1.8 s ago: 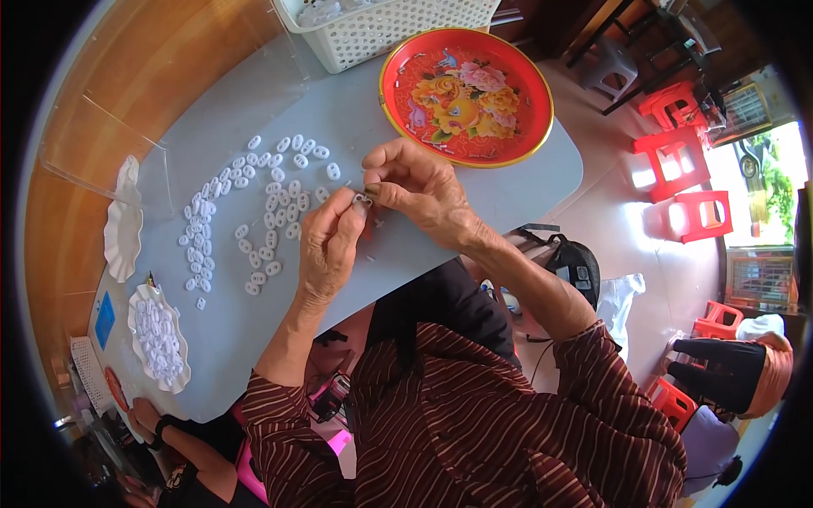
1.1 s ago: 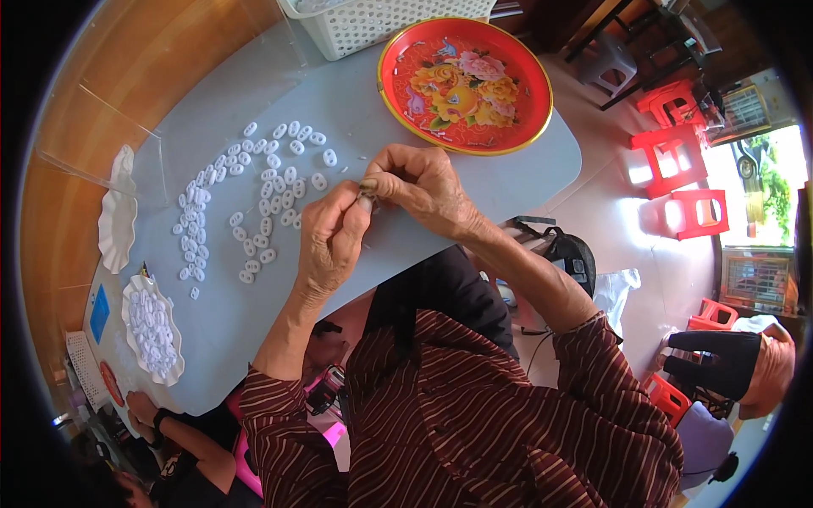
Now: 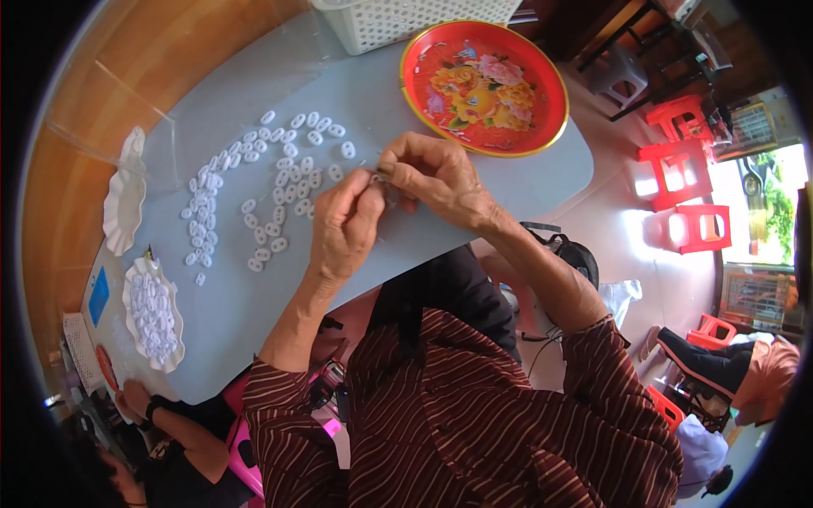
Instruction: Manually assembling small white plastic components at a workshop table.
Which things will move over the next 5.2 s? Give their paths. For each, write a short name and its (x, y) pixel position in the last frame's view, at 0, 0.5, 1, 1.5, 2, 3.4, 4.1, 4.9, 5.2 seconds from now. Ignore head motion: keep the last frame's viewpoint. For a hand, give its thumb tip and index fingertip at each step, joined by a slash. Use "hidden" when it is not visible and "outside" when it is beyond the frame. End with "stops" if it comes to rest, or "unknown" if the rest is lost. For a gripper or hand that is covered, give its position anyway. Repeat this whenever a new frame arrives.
white oval plastic shell: (377, 179) (380, 172) (368, 171) (378, 168) (384, 155) (381, 167) (381, 167) (378, 171) (379, 175)
white oval plastic cap: hidden hidden hidden hidden (361, 155) (368, 152) (375, 157) (376, 161) (377, 166)
left hand: (377, 184)/(378, 193) (378, 176)/(382, 183) (367, 180)/(369, 185) (339, 148)/(336, 145) (352, 154)/(351, 148) (357, 147)/(368, 158) (363, 152)/(364, 165) (363, 155)/(364, 167) (365, 158)/(364, 173)
right hand: (383, 167)/(385, 176) (394, 151)/(392, 173) (374, 174)/(381, 181) (378, 172)/(380, 177) (387, 160)/(384, 163) (384, 173)/(384, 144) (384, 171)/(379, 150) (377, 180)/(379, 154) (372, 192)/(378, 160)

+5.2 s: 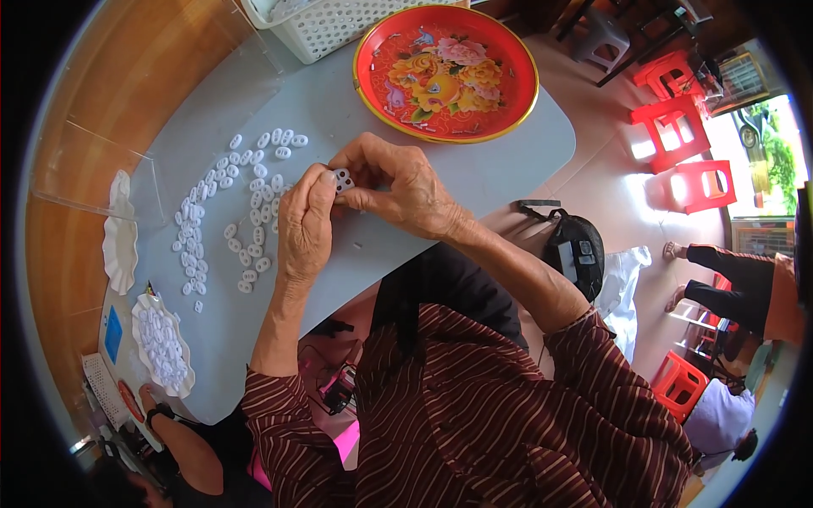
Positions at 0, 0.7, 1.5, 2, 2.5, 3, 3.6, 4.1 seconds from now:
left hand: (326, 170)/(331, 184) (333, 178)/(337, 194) (374, 197)/(369, 202) (401, 219)/(395, 217) (414, 226)/(417, 192) (420, 223)/(405, 220) (418, 225)/(415, 196) (414, 228)/(422, 189)
right hand: (339, 203)/(341, 170) (344, 204)/(351, 180) outside (259, 196)/(247, 194) (220, 259)/(198, 268) (214, 215)/(207, 217) (237, 227)/(233, 226) (238, 226)/(237, 228)

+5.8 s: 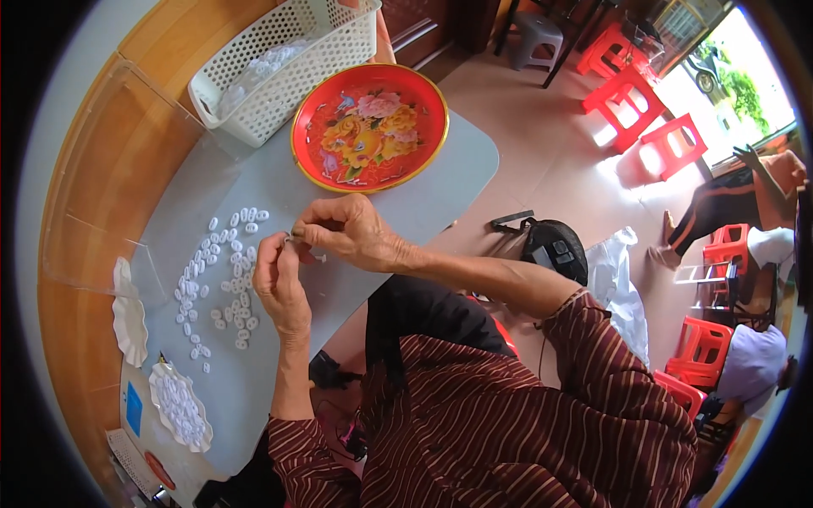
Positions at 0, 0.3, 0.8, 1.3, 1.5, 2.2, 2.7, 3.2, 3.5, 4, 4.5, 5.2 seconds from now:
white oval plastic shell: (288, 237) (290, 241) (297, 242) (301, 242) (302, 243) (315, 242) (297, 244) (305, 244) (305, 250) stops
left hand: (289, 242)/(296, 238) (286, 245)/(293, 242) (294, 246)/(301, 245) (297, 246)/(303, 243) (299, 247)/(306, 244) (306, 242)/(313, 245) (294, 249)/(303, 254) (299, 246)/(303, 242) (299, 250)/(302, 252) (303, 249)/(306, 255) (309, 251)/(310, 252) (311, 253)/(311, 254)
right hand: (302, 227)/(304, 232) (352, 136)/(347, 134) (349, 168)/(345, 168) (359, 161)/(359, 148) (336, 161)/(338, 156) (324, 233)/(315, 231) (308, 245)/(308, 247) (325, 238)/(314, 222) (321, 242)/(309, 230) (320, 241)/(311, 231) (321, 243)/(315, 232) (319, 243)/(322, 240)

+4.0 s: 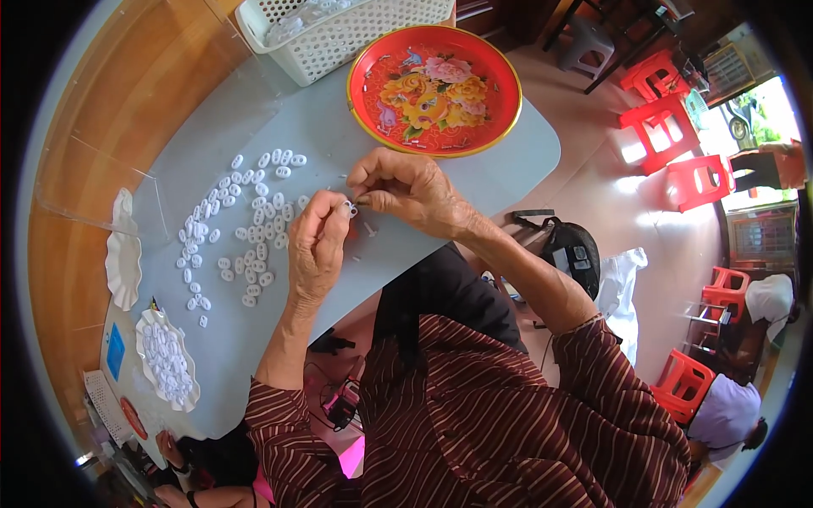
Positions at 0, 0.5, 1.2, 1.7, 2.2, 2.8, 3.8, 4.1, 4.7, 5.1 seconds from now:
white oval plastic shell: (349, 208) (353, 209) (352, 205) (352, 201) (360, 188) (358, 189) (355, 190) (353, 193) (352, 194) (353, 203)
white oval plastic cap: hidden hidden hidden hidden hidden (318, 188) (347, 185) (348, 185) (348, 187) (350, 194)
left hand: (344, 204)/(344, 211) (351, 207)/(349, 209) (353, 210)/(351, 211) (355, 206)/(353, 205) (275, 198)/(276, 182) (314, 191)/(317, 189) (343, 188)/(343, 197) (336, 186)/(342, 195) stops
right hand: (363, 199)/(356, 186) (365, 201)/(361, 187) (362, 200)/(365, 198) (358, 197)/(361, 200) (363, 193)/(365, 193) (365, 196)/(360, 192) (361, 192)/(353, 176) (362, 195)/(352, 172) (363, 196)/(353, 173) (356, 219)/(352, 187)

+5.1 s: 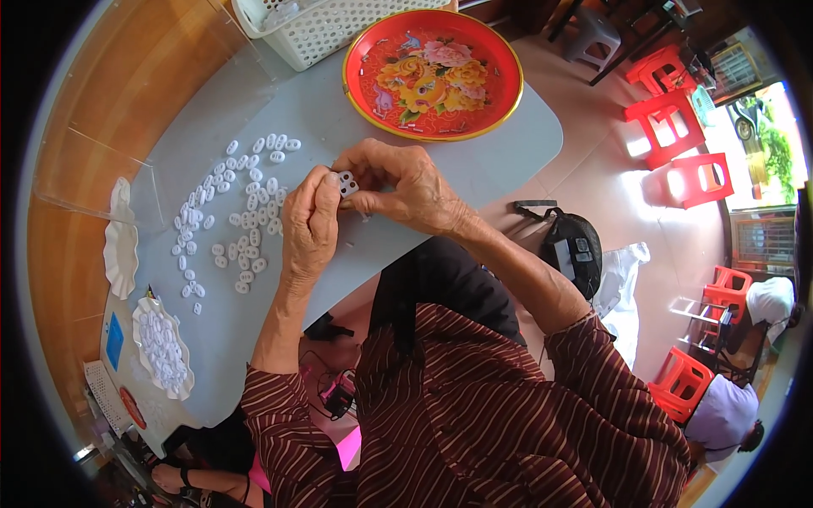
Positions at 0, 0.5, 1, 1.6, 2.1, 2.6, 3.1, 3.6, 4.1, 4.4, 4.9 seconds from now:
white oval two-hole plastic piece: hidden hidden hidden (233, 291) (234, 293) (242, 251) (279, 213) (317, 191) (317, 187) (323, 185) (338, 184)
left hand: (330, 174)/(332, 181) (335, 179)/(336, 195) (333, 175)/(337, 196) (394, 238)/(388, 241) (329, 289)/(338, 299) (304, 281)/(323, 294) (284, 221)/(284, 215) (305, 195)/(308, 195) (303, 186)/(319, 197) (315, 186)/(324, 189) (326, 186)/(331, 189)
right hand: (350, 204)/(347, 172) (352, 206)/(353, 185) (352, 196)/(351, 186) outside (244, 276)/(239, 271) (263, 242)/(256, 234) (296, 202)/(285, 202) (332, 192)/(326, 188) (336, 189)/(326, 179) (340, 178)/(333, 181) (399, 104)/(391, 98)

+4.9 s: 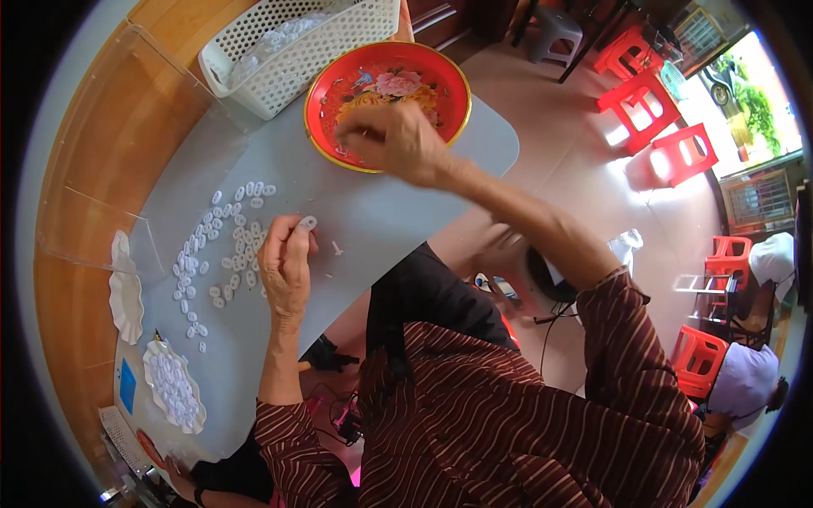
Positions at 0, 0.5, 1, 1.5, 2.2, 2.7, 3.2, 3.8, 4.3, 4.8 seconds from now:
white oval two-hole plastic piece: (307, 224) (311, 228) (319, 224) (315, 221) (250, 218) (272, 272) (298, 245) hidden hidden hidden
left hand: (300, 225)/(306, 227) (306, 230)/(309, 230) (318, 225)/(321, 227) (326, 225)/(328, 223) (251, 218)/(265, 217) (288, 250)/(286, 244) (298, 247)/(295, 240) (299, 252)/(294, 239) (210, 353)/(203, 347) (204, 350)/(200, 349)
right hand: (353, 142)/(345, 137) (361, 146)/(357, 147) (373, 139)/(371, 134) (339, 192)/(329, 190) (323, 213)/(319, 214) (315, 208)/(316, 204) (321, 213)/(323, 211) (327, 226)/(320, 217) stops

